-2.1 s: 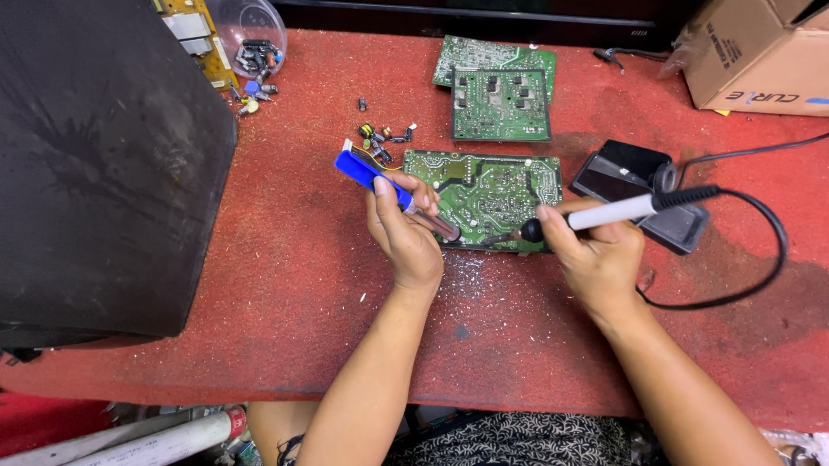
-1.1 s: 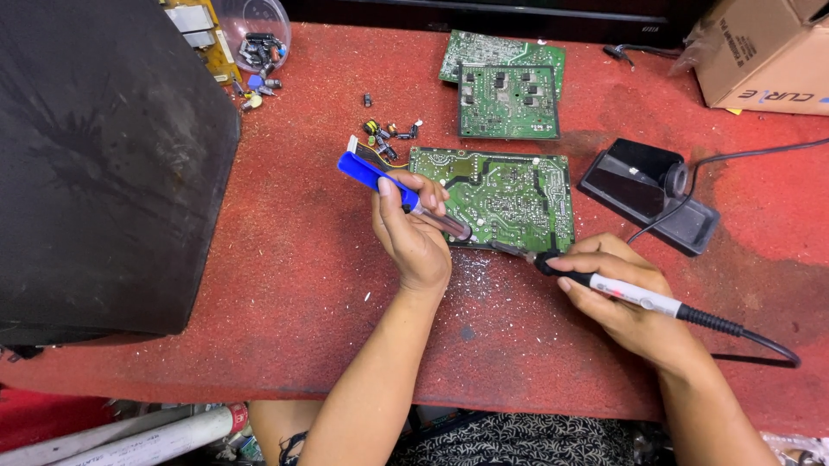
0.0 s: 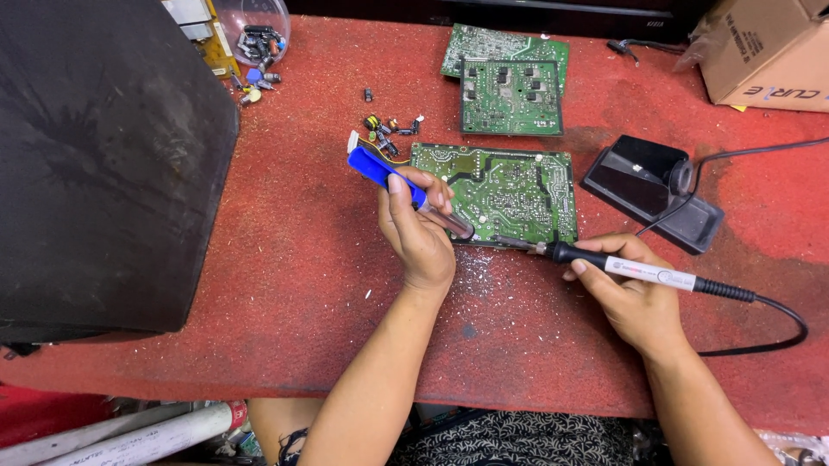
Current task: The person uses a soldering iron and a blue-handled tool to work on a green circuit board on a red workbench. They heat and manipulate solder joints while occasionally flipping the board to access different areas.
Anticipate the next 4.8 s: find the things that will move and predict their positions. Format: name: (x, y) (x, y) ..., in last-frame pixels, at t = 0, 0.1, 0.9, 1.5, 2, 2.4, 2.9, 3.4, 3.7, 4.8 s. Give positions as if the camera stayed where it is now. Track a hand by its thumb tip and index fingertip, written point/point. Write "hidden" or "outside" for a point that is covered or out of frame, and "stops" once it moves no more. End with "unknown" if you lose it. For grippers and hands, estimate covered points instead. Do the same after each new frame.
white and black soldering iron: (622, 267) (623, 269) (624, 264) (625, 261) (624, 265) (622, 269) (621, 271) (622, 270) (681, 248) (617, 252)
blue-handled desoldering pump: (413, 194) (413, 193) (414, 193) (412, 192) (415, 192) (417, 192) (419, 192) (426, 192) (471, 169) (391, 191)
left hand: (393, 183)/(426, 188) (395, 182)/(425, 188) (396, 182)/(426, 188) (387, 180)/(421, 185) (391, 179)/(423, 184) (393, 179)/(427, 184) (395, 179)/(429, 184) (405, 180)/(439, 184) (493, 188)/(496, 164) (370, 161)/(353, 127)
right hand: (576, 264)/(581, 248) (576, 266)/(581, 248) (575, 260)/(581, 247) (576, 257)/(579, 250) (575, 259)/(578, 252) (574, 261)/(577, 254) (574, 265)/(578, 256) (574, 265)/(578, 254) (634, 233)/(641, 231) (569, 249)/(572, 234)

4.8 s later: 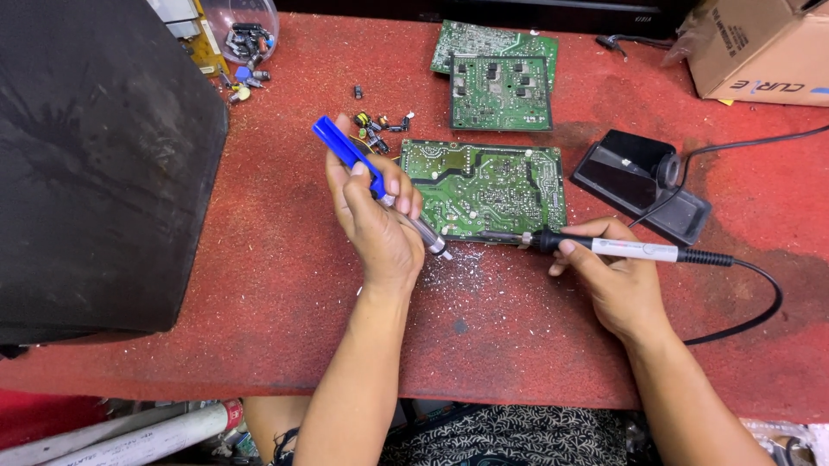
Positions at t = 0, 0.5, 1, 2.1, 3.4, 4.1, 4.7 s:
white and black soldering iron: (609, 247) (606, 248) (604, 257) (592, 291) (595, 284) (597, 284) (580, 303)
blue-handled desoldering pump: (382, 189) (394, 180) (400, 179) stops
left hand: (360, 159)/(343, 125) (372, 167)/(388, 142) (381, 165)/(400, 142) (388, 165)/(397, 141) (378, 161)/(388, 139) (383, 163)/(394, 140) (384, 164)/(397, 139)
right hand: (562, 245)/(564, 230) (557, 244)/(560, 229) (554, 253)/(560, 236) (543, 278)/(550, 261) (549, 273)/(555, 258) (551, 276)/(560, 258) (538, 288)/(542, 270)

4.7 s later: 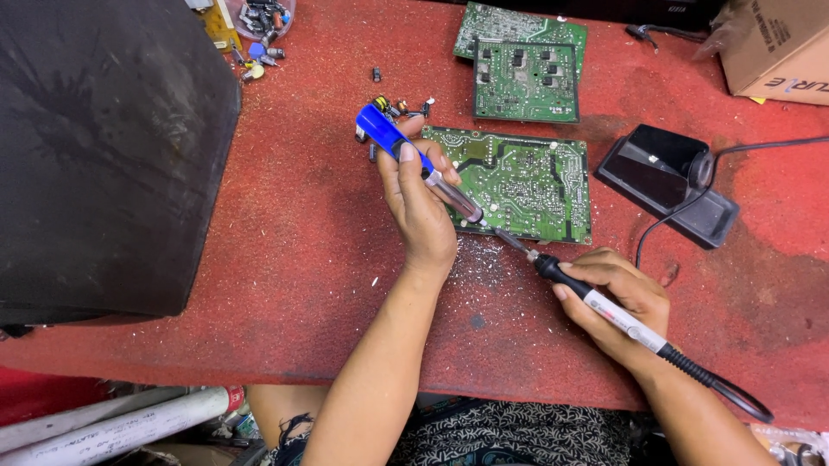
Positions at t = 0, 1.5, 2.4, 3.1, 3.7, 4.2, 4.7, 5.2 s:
white and black soldering iron: (601, 304) (600, 311) (614, 291) (618, 291) (617, 292) (614, 295) stops
right hand: (556, 286)/(562, 268) (560, 303)/(556, 278) (572, 279)/(570, 258) (574, 275)/(572, 257) (571, 271)/(573, 258) (570, 272)/(577, 266) (566, 280)/(570, 272) (569, 282)/(571, 263)

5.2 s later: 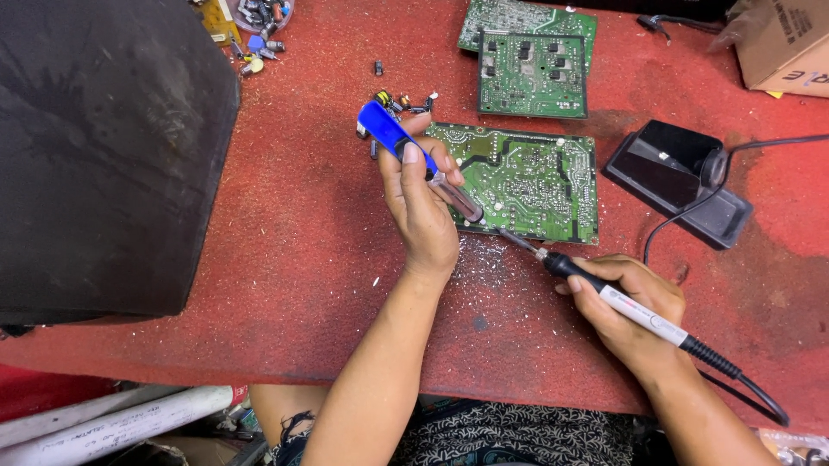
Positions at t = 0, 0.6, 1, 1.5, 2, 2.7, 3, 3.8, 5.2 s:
white and black soldering iron: (618, 300) (619, 301) (619, 300) (617, 299) (627, 273) (644, 247) (645, 244) (635, 265) (719, 234)
blue-handled desoldering pump: (424, 163) (426, 165) (426, 166) (426, 166) (423, 166) (421, 165) (420, 164) (424, 165) (519, 155)
left hand: (409, 152)/(425, 125) (412, 152)/(428, 126) (411, 153)/(427, 125) (412, 155)/(429, 127) (405, 154)/(422, 128) (401, 152)/(420, 126) (400, 151)/(418, 127) (404, 152)/(423, 126) (534, 176)/(524, 127)
right hand: (574, 281)/(577, 262) (575, 282)/(576, 264) (575, 283)/(576, 265) (570, 288)/(571, 267) (578, 274)/(579, 255) (595, 225)/(597, 252) (600, 223)/(600, 239) (586, 245)/(584, 244) (683, 203)/(678, 214)

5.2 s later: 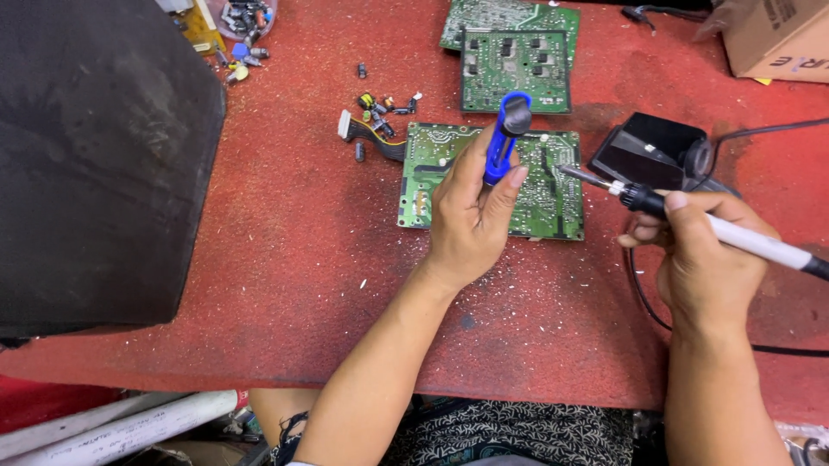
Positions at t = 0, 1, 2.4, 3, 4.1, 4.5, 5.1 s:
white and black soldering iron: (710, 225) (660, 226) (575, 215) (551, 181) (573, 163) (595, 158) (591, 141)
blue-handled desoldering pump: (501, 153) (399, 178) (419, 214) (408, 185) (412, 182) (410, 169) (427, 141)
large green circuit board with wire connector: (492, 181) (492, 181) (529, 175) (503, 170) (503, 168) (497, 155) (494, 139)
left hand: (517, 174)/(505, 125) (376, 136)/(358, 87) (464, 210)/(457, 212) (458, 180)/(443, 176) (463, 180)/(446, 175) (457, 154)/(439, 157) (508, 137)/(347, 100)
right hand: (673, 194)/(668, 206) (613, 206)/(609, 214) (529, 223)/(564, 176) (520, 181)/(524, 156) (522, 179)/(535, 119) (523, 171)/(572, 107) (516, 152)/(583, 87)

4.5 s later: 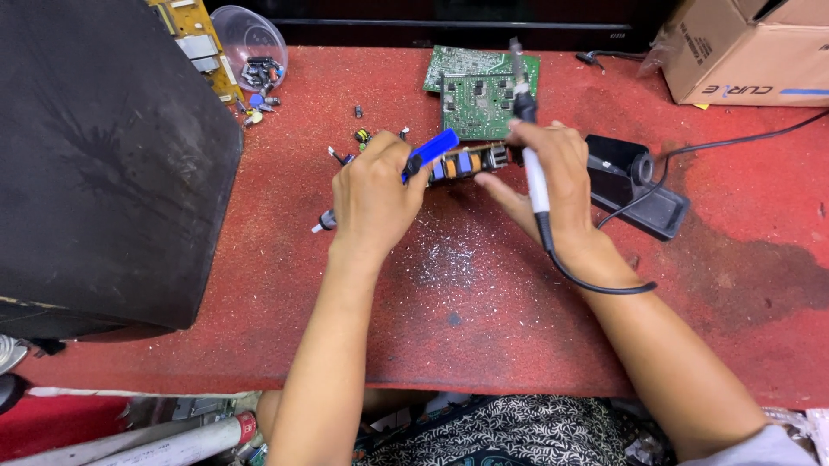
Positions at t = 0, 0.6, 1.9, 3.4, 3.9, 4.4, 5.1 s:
white and black soldering iron: (532, 162) (531, 151) (524, 151) (523, 220) (529, 228) (536, 218) (580, 224)
blue-handled desoldering pump: (389, 179) (401, 156) (419, 155) (438, 249) (411, 269) (343, 225) (370, 202)
large green circuit board with wire connector: (456, 163) (453, 152) (447, 153) (449, 191) (452, 194) stops
left hand: (426, 166)/(412, 169) (463, 149)/(338, 127) (457, 154)/(365, 138) (443, 195)/(449, 223) (409, 217)/(406, 228) (285, 209)/(323, 192) (343, 187)/(362, 177)
right hand: (479, 176)/(508, 123) (476, 164)/(517, 109) (467, 163)/(511, 114) (476, 223)/(503, 188) (481, 235)/(508, 196) (515, 216)/(510, 189) (549, 213)/(542, 214)

